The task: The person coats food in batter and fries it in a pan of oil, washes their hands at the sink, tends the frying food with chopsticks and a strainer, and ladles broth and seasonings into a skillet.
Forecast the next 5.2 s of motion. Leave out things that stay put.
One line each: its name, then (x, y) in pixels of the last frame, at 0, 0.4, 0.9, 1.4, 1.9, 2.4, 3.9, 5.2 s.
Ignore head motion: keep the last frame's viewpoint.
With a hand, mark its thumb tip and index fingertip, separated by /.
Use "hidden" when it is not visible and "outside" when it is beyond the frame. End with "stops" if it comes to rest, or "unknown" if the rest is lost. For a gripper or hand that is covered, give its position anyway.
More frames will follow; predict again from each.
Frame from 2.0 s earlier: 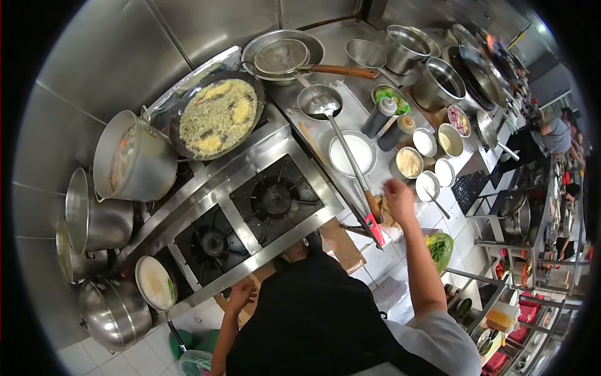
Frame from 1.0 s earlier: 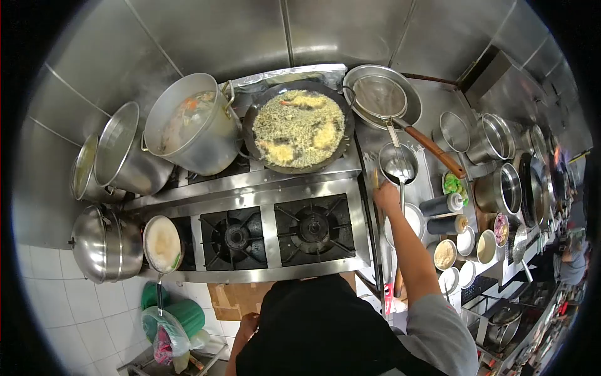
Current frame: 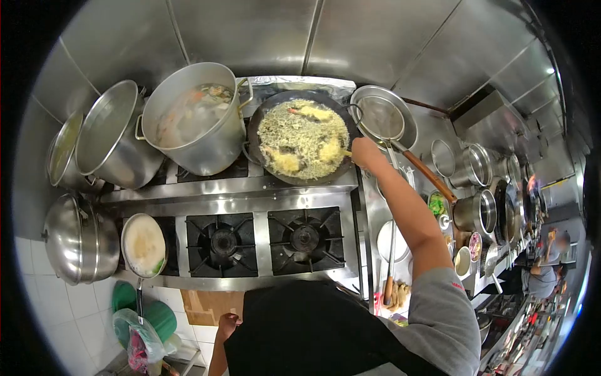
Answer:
wooden chopsticks: (346, 153) (347, 154) (326, 153) (303, 153) (307, 157) (333, 108) (314, 133) hidden
mesh strainer with metal handle: (380, 118) (380, 118) (380, 118) (380, 118) (380, 118) (380, 118) (380, 117) (309, 124)
right hand: (357, 151)/(358, 149) (364, 164)/(367, 160) (343, 162)/(344, 158) (320, 160)/(313, 153) (328, 154)/(324, 152) (343, 110)/(343, 110) (391, 175)/(398, 170) (349, 203)/(356, 192)

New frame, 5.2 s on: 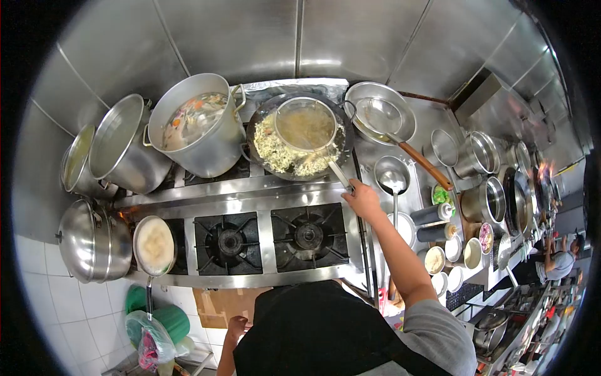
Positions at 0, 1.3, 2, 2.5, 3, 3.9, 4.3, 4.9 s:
left hand: (247, 318)/(248, 319) (229, 312)/(226, 311) (233, 332)/(231, 330) (229, 307)/(226, 309) (240, 319)/(231, 317) (231, 346)/(228, 333) (234, 330)/(232, 326) (218, 270)/(217, 273)
right hand: (344, 196)/(352, 185) (319, 321)/(324, 316) (333, 342)/(335, 343) (309, 369)/(310, 372) outside (264, 375)/(265, 374) (255, 367)/(254, 366) (229, 351)/(229, 350)

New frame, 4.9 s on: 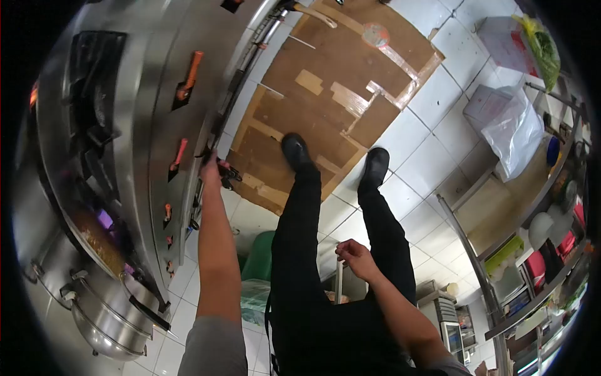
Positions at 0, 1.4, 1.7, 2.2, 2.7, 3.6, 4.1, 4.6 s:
left hand: (213, 152)/(217, 157) (208, 362)/(193, 350) (155, 358)/(157, 361) (97, 375)/outside (72, 355)/(89, 368) unknown
right hand: (338, 252)/(338, 249) (506, 209)/(505, 196) unknown

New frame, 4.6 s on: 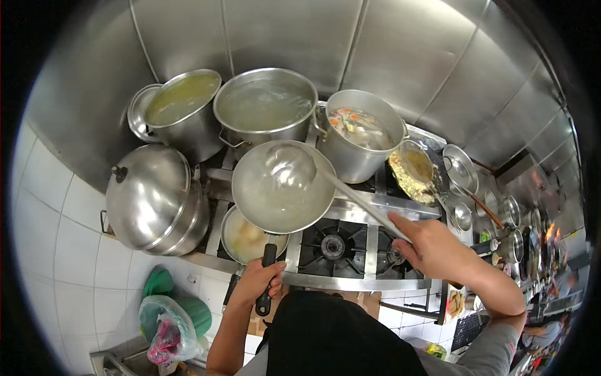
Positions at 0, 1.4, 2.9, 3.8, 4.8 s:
silver skillet with black handle: (283, 187) (285, 180) (346, 245) (342, 249) (342, 249)
long steel ladle with wooden handle: (362, 203) (357, 118) (464, 274) (464, 258) (464, 258)
red long-nosed lighter: (445, 306) (445, 306) (445, 306) (445, 306) (353, 295)
left hand: (284, 265)/(275, 276) (281, 261)/(272, 272) (345, 296)/(340, 298) (303, 294)/(308, 294) (280, 330)/(282, 329)
right hand: (402, 243)/(396, 215) (386, 118)/(385, 127) (458, 308)/(465, 298) (444, 307)/(449, 298) (352, 296)/(351, 293)

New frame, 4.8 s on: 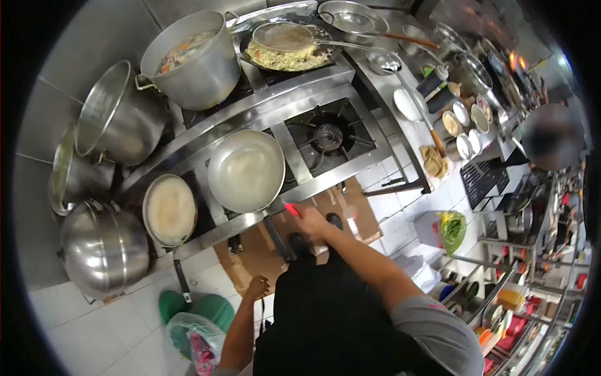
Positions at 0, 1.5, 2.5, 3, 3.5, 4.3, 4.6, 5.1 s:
long steel ladle with wooden handle: (414, 102) (414, 102) (402, 103) (418, 135) (437, 160) (436, 152) (438, 151) (446, 151)
red long-nosed lighter: (292, 211) (427, 170) (420, 170) stops
small metal spoon: hidden hidden (470, 152) (468, 163) (472, 155) (459, 139) (468, 139) (480, 158)
left hand: (266, 282)/(268, 280) (414, 154)/(411, 157) (414, 134)/(405, 138) (419, 164)/(414, 168) (437, 180)/(432, 180) (436, 172)/(431, 173) (437, 170)/(433, 171) (449, 170)/(441, 171)
right hand: (293, 213)/(294, 209) (434, 177)/(436, 169) (474, 155)/(470, 155) (477, 167)/(469, 164) (486, 164)/(477, 161) (467, 142)/(459, 141) (479, 146)/(471, 144) (486, 164)/(479, 162)

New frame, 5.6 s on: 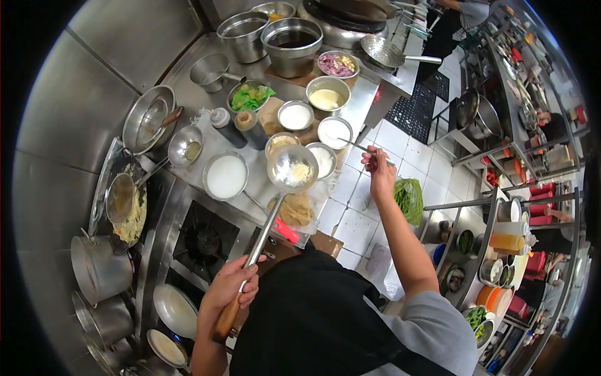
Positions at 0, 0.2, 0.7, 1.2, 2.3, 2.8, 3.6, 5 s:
long steel ladle with wooden handle: (267, 227) (268, 228) (265, 224) (255, 229) (247, 252) stops
small metal spoon: (359, 147) (339, 156) (348, 141) (329, 148) (286, 166) (293, 146) (283, 162) (281, 150)
left hand: (254, 268)/(265, 259) (257, 263)/(270, 255) (255, 263)/(267, 255) (247, 270)/(259, 261) (247, 283)/(256, 275) (248, 279)/(255, 274) stops
right hand: (381, 149)/(370, 149) (367, 157)/(355, 157) (363, 144)/(357, 144) (332, 146)/(330, 141) (292, 170)/(291, 166) (296, 141)/(296, 142) (287, 162)/(286, 160) (279, 145)/(285, 145)

